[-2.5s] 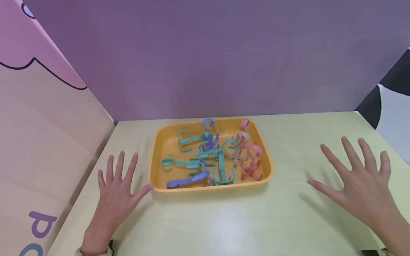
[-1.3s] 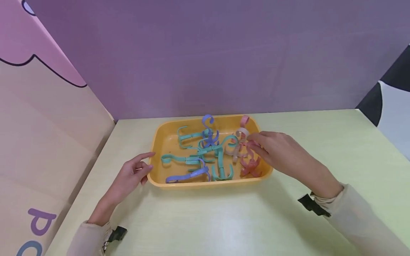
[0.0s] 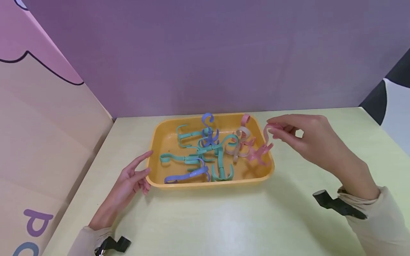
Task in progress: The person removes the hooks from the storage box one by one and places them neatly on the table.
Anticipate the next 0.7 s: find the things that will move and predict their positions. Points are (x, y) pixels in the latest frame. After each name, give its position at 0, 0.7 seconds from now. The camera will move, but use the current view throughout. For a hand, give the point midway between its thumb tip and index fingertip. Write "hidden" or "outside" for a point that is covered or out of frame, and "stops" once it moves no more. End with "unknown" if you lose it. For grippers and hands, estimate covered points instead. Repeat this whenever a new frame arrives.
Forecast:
pink plastic hook: (262, 147) (279, 131)
right hand: (275, 131) (296, 112)

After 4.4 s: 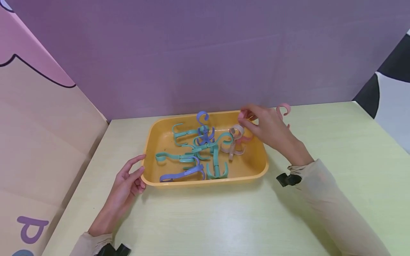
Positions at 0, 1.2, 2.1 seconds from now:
pink plastic hook: (242, 130) (251, 121) (283, 108)
right hand: (246, 119) (258, 112) (294, 95)

